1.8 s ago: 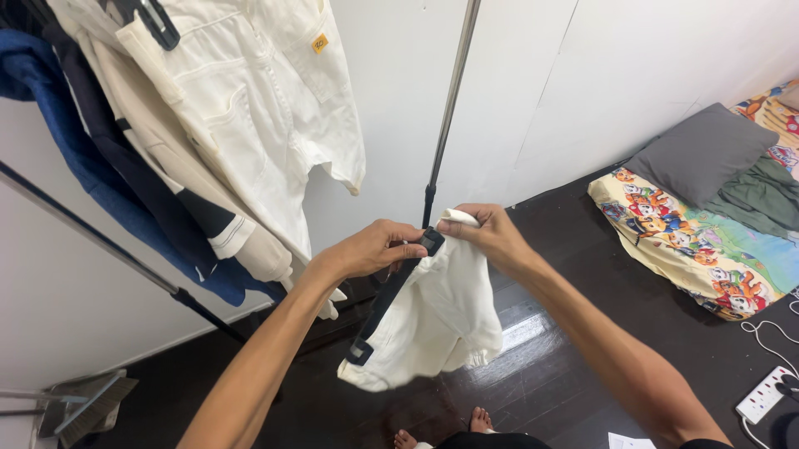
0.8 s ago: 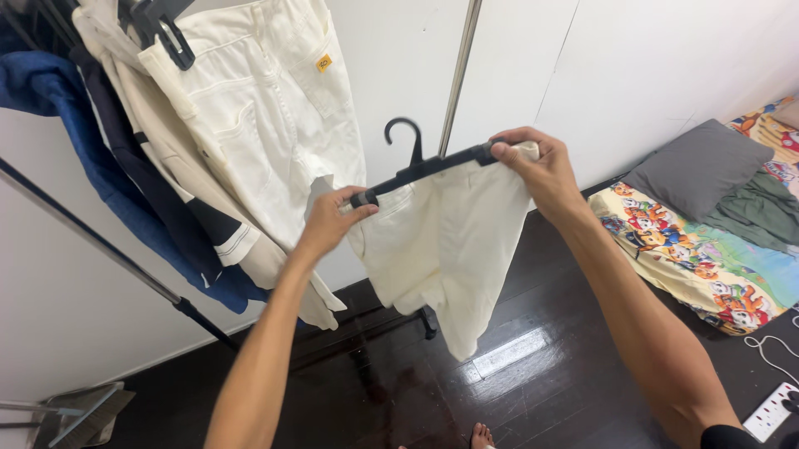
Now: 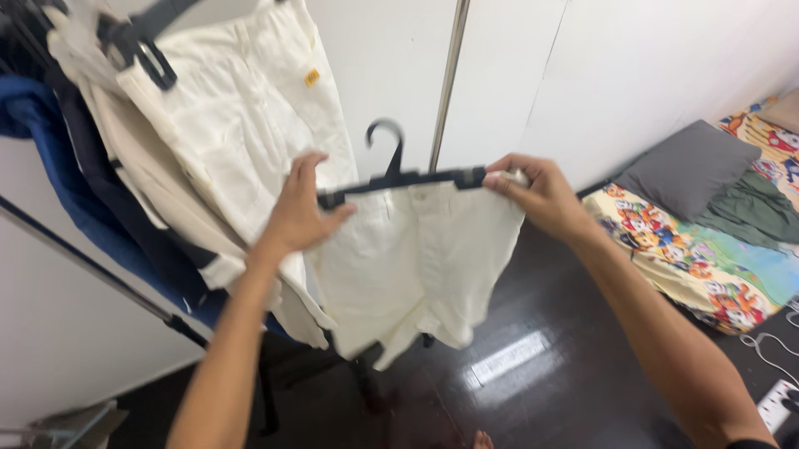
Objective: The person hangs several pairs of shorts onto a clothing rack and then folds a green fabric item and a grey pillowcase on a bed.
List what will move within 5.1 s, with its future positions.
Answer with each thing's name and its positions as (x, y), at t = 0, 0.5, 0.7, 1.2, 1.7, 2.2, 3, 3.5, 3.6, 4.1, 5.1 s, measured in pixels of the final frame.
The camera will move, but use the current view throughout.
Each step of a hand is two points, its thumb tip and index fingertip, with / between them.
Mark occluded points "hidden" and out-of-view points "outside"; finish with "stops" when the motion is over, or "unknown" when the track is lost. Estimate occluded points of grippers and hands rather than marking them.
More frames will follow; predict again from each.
cream white shorts: (418, 262) (463, 266) (461, 274) (449, 295) (462, 297) (453, 295) (459, 302) (451, 305) (457, 311) (455, 312) (437, 306)
black clip hanger: (399, 181) (404, 208) (411, 212) (417, 230) (415, 242) (408, 231) (386, 241) (394, 243) (397, 249) (402, 264) (381, 274)
left hand: (352, 199)/(331, 161) (439, 209)/(444, 196) (451, 211)/(457, 196) (450, 228)/(454, 220) (454, 235)/(458, 223) (439, 233)/(441, 222) (428, 240)/(429, 226) (423, 249)/(435, 234) (433, 255)/(437, 240) (440, 266)/(438, 251) (424, 245)/(426, 224)
right hand: (485, 183)/(483, 183) (461, 198)/(459, 185) (476, 197)/(475, 188) (476, 214)/(476, 210) (474, 219)/(472, 212) (474, 226)/(471, 201) (454, 245)/(463, 237) (469, 254)/(455, 233) (469, 258)/(456, 237) (464, 252)/(463, 244) (445, 251)/(448, 244)

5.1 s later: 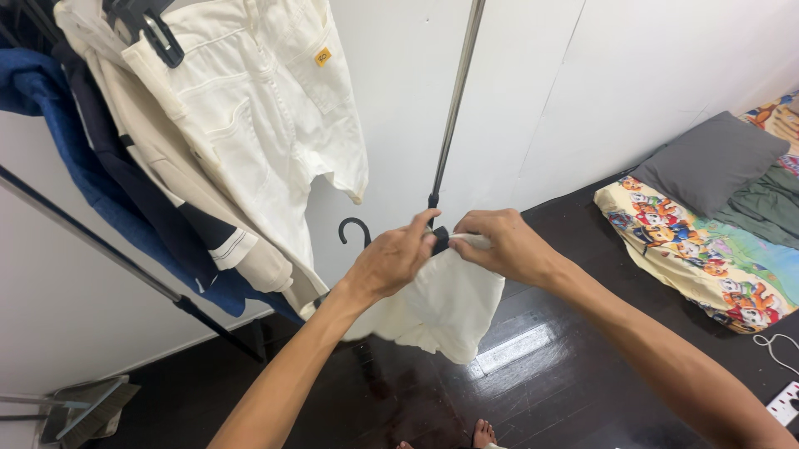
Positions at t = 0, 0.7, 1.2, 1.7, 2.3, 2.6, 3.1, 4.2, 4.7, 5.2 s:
cream white shorts: (443, 299) (451, 306) (459, 280) (439, 278) (444, 291) (445, 297) (437, 312) (456, 332) (462, 318) (462, 320)
black clip hanger: (387, 264) (391, 256) (405, 262) (392, 263) (383, 276) (384, 278) (390, 268) (400, 303) (412, 286) (409, 291)
left hand: (432, 237)/(434, 215) (426, 237)/(426, 228) (440, 219)/(435, 214) (428, 210)/(424, 209) (411, 219)/(415, 223) (425, 235)/(420, 231) (435, 239)/(412, 233) (434, 257)/(435, 252) (450, 261)/(432, 253) (445, 264)/(433, 254)
right hand: (453, 243)/(456, 236) (461, 260)/(455, 246) (469, 228)/(471, 198) (468, 215)/(459, 221) (446, 238)/(443, 235) (442, 249)/(436, 245) (442, 246)/(436, 236) (449, 251)/(460, 258) (452, 242)/(459, 258) (452, 246)/(450, 255)

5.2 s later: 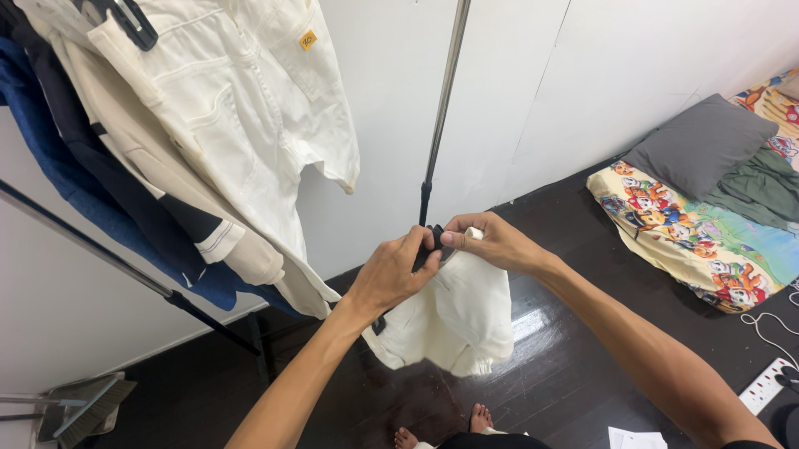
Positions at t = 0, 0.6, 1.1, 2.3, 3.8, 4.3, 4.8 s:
cream white shorts: (456, 312) (449, 309) (450, 313) (449, 289) (443, 290) (456, 241) (426, 232)
black clip hanger: (402, 284) (399, 296) (393, 288) (399, 274) (403, 246) (441, 161) (456, 152)
left hand: (437, 256)/(426, 246) (425, 248)/(418, 231) (420, 250)/(412, 227) (424, 260)/(426, 243) (435, 244)/(425, 200) (372, 203)/(368, 194) (370, 159)/(375, 167)
right hand: (445, 238)/(443, 248) (445, 233)/(452, 243) (457, 271)/(450, 260) (450, 234)/(453, 232) (446, 226)/(444, 212) (528, 159)/(523, 152) (499, 169)/(497, 147)

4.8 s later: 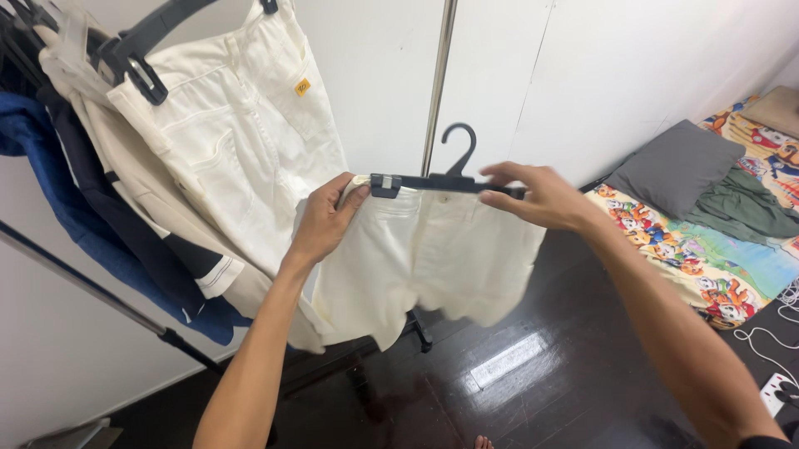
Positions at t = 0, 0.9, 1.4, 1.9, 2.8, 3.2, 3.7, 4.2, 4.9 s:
cream white shorts: (422, 256) (415, 224) (402, 147) (331, 189) (349, 190) (357, 193) (336, 196) (357, 203) (334, 156)
black clip hanger: (447, 183) (401, 86) outside outside (249, 1) outside outside outside (240, 16)
white denim shorts with yellow tag on a hanger: (243, 143) (243, 143) (284, 164) (308, 209) (313, 209) (319, 222) (307, 211) (321, 236) (309, 234)
left hand: (368, 190)/(372, 197) (301, 43)/(312, 57) (231, 43)/(187, 15) (271, 52)/(256, 59) (253, 27)/(223, 19) (298, 54)/(297, 26) (243, 53)/(221, 15) (348, 102)/(321, 69) (267, 119)/(280, 51)
right hand: (487, 195)/(485, 174) (420, 100)/(424, 92) outside outside outside/(279, 2) (310, 19)/(311, 28) (342, 15)/(338, 32) (453, 64)/(469, 47) (436, 57)/(440, 52)

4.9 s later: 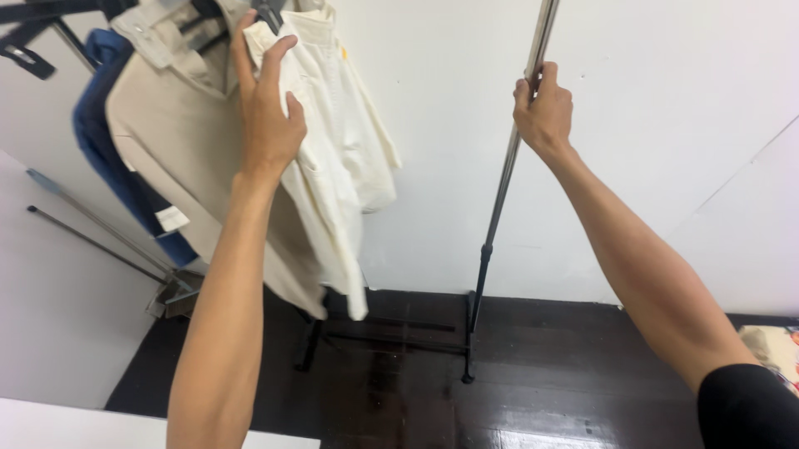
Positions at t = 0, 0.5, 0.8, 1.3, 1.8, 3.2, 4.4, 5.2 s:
cream white shorts: (335, 150) (318, 150) (331, 156) (349, 178) (320, 154) (365, 142) stops
black clip hanger: (277, 10) outside outside outside outside (328, 25) stops
white denim shorts with yellow tag on a hanger: (306, 206) (300, 211) hidden hidden hidden (332, 179) stops
left hand: (285, 100)/(296, 46) (287, 94)/(277, 30) (302, 82)/(265, 13) (334, 109)/(337, 88) (281, 110)/(304, 90) (386, 200)/(390, 181) (441, 242)/(450, 225) (454, 257)/(461, 243)
right hand: (521, 83)/(531, 78) (505, 129)/(514, 134) (496, 143)/(516, 134) (503, 134)/(509, 128) (491, 126)/(496, 127) (511, 181)/(541, 153) (539, 196)/(570, 173) (541, 193)/(578, 176)

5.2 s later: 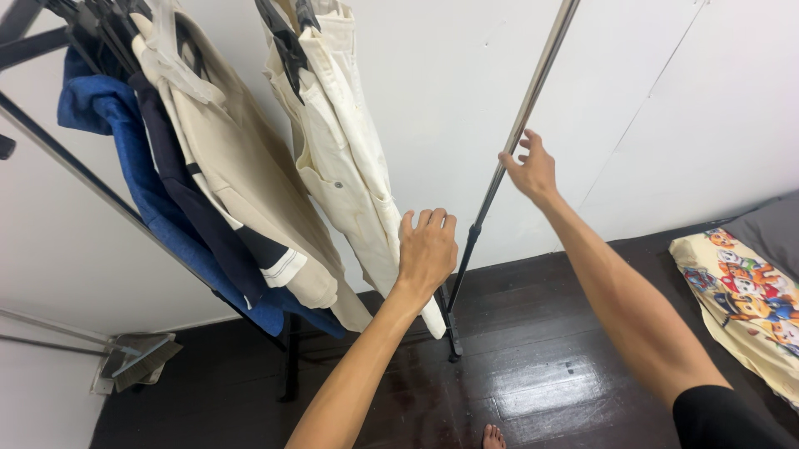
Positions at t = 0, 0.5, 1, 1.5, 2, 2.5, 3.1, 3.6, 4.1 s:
cream white shorts: (356, 143) (356, 143) (339, 177) (304, 180) (384, 165) (411, 164) (371, 157) (203, 197) (138, 229)
black clip hanger: (306, 12) (306, 12) outside outside outside outside outside (101, 31) (7, 59)
white denim shorts with yellow tag on a hanger: (335, 193) (335, 193) (317, 201) (299, 219) (400, 174) (414, 160) (374, 180) (177, 255) hidden
left hand: (448, 239)/(451, 223) (452, 201)/(454, 186) outside (237, 51)/(223, 53) (396, 25)/(386, 21) outside/(325, 17) (350, 34)/(327, 17) (65, 103)/(26, 101) outside
right hand: (502, 156)/(529, 132) (497, 131)/(503, 129) (475, 191)/(475, 197) (464, 217)/(464, 222) (452, 218)/(459, 210) (461, 205)/(468, 193) (460, 195)/(461, 198) (464, 198)/(464, 200) (459, 200)/(462, 206)

